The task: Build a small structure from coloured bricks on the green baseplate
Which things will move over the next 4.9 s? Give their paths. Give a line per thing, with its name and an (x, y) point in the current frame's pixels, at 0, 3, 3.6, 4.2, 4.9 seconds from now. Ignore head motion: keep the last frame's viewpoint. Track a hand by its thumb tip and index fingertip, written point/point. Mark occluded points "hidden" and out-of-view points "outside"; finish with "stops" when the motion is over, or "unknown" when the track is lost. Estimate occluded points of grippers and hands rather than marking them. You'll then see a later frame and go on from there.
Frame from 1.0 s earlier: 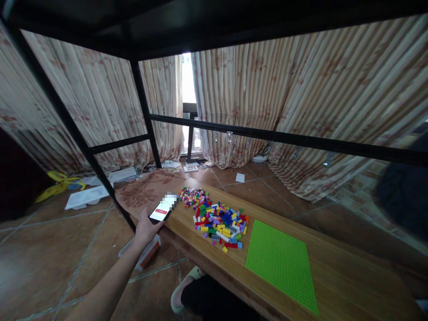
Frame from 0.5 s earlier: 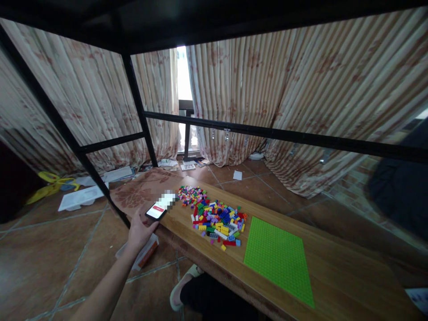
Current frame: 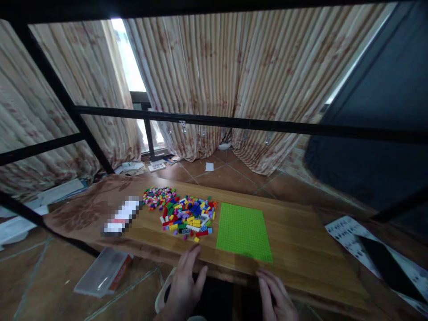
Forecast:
left hand: (201, 269)/(200, 249) (165, 263)/(166, 271) (175, 217)/(170, 208) (182, 224)/(176, 209) (177, 221)/(172, 209)
right hand: (261, 284)/(254, 277) (239, 228)/(240, 219) (201, 207)/(202, 201) (200, 198)/(198, 196) (189, 195)/(186, 196)

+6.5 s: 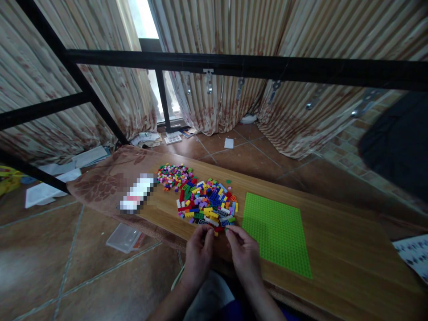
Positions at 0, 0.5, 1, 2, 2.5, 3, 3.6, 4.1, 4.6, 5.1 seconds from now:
blue brick: hidden hidden hidden hidden hidden hidden hidden (213, 198) (222, 200) (228, 237)
left hand: (213, 231)/(215, 233) (206, 213)/(208, 210) (209, 240)/(209, 231) (213, 234)/(213, 229) (210, 229)/(210, 224) (206, 229)/(207, 221) (204, 233)/(206, 225) (188, 211)/(181, 199) (199, 220)/(195, 204) (227, 242)/(230, 234)
right hand: (229, 231)/(226, 228) (223, 221)/(218, 217) (226, 239)/(222, 238) (233, 230)/(226, 223) (233, 216)/(228, 211) (233, 199)/(228, 195) (228, 185)/(222, 181) (209, 199)/(211, 189) (226, 201)/(223, 195) (235, 240)/(228, 233)

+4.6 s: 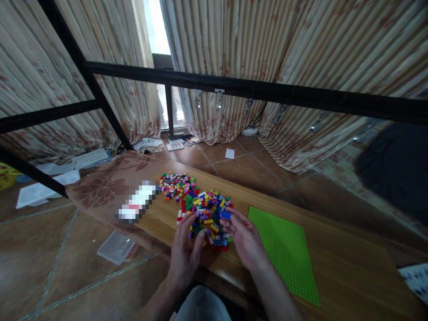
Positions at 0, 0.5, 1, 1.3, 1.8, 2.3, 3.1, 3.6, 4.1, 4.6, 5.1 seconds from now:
blue brick: (225, 215) (231, 255) (238, 257) (272, 240) (284, 238) (279, 235) stops
blue brick: hidden hidden hidden hidden (245, 223) (270, 231) stops
left hand: (201, 234)/(198, 217) (230, 261)/(233, 252) (219, 247)/(224, 237) (217, 219)/(221, 215) (241, 224)/(245, 224) (271, 224)/(267, 230) (269, 233)/(272, 234) stops
right hand: (230, 216)/(226, 209) (238, 259)/(231, 250) (241, 262)/(236, 251) (274, 245)/(270, 236) (289, 243)/(283, 235) (285, 240)/(278, 233) (284, 239)/(278, 233) (284, 239)/(278, 234) (283, 238)/(278, 234) (284, 238)/(277, 235) (282, 238)/(276, 237)

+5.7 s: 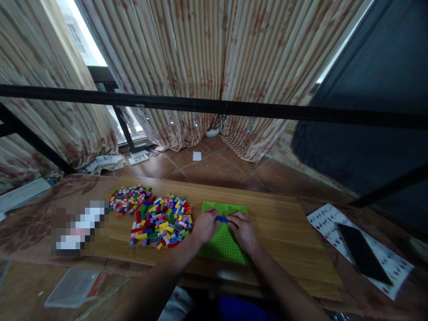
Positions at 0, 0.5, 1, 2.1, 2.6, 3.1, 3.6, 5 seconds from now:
left hand: (217, 221)/(221, 216) (214, 222)/(219, 212) (228, 231)/(228, 220) (221, 230)/(225, 216) (210, 222)/(214, 207) (216, 217)/(221, 217) (216, 218)/(220, 219) (215, 220)/(219, 210)
right hand: (228, 221)/(224, 219) (233, 216)/(228, 216) (230, 217)/(228, 219) (233, 215)/(229, 216) (224, 218)/(221, 215) (222, 219)/(218, 216) (221, 216)/(221, 216) (237, 210)/(233, 213)

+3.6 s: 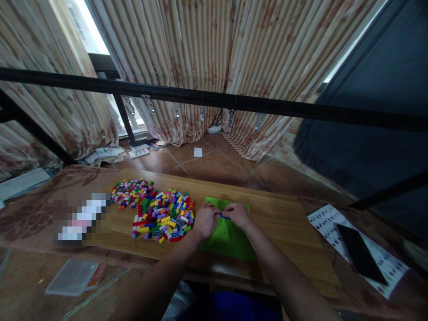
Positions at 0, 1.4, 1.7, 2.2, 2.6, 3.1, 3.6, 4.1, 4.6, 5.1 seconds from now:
left hand: (218, 215)/(222, 216) (217, 217)/(221, 208) (224, 228)/(228, 215) (224, 231)/(228, 216) (222, 226)/(228, 216) (198, 260)/(205, 249) (174, 261)/(182, 250) stops
right hand: (223, 213)/(223, 213) (239, 208)/(235, 212) (238, 223)/(230, 217) (234, 224)/(227, 221) (235, 224)/(226, 218) (240, 250)/(231, 240) (205, 247)/(200, 241) (182, 228)/(179, 222) (181, 223)/(178, 221) (181, 225)/(176, 220)

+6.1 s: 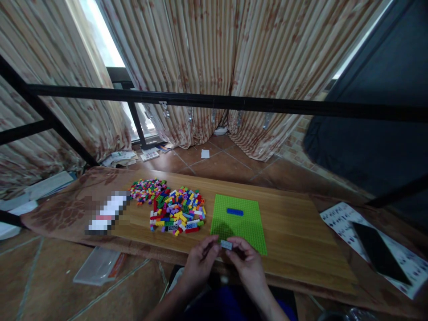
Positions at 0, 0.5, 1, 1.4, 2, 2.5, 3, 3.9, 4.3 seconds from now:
light grey brick: (226, 244) (227, 255) (229, 260) (229, 259) (251, 235) (253, 226) (250, 223) (234, 217) (230, 215)
left hand: (218, 249)/(220, 240) (224, 255)/(227, 254) (226, 260)/(229, 260) (224, 259)/(226, 259) (213, 242)/(215, 239) (217, 232)/(220, 229) (220, 232)/(224, 227) stops
right hand: (227, 249)/(226, 243) (228, 261)/(222, 254) (229, 264)/(223, 254) (231, 264)/(225, 256) (252, 239)/(251, 232) (256, 231)/(253, 224) (254, 227)/(250, 220) (238, 220)/(234, 216) (234, 216)/(230, 216)

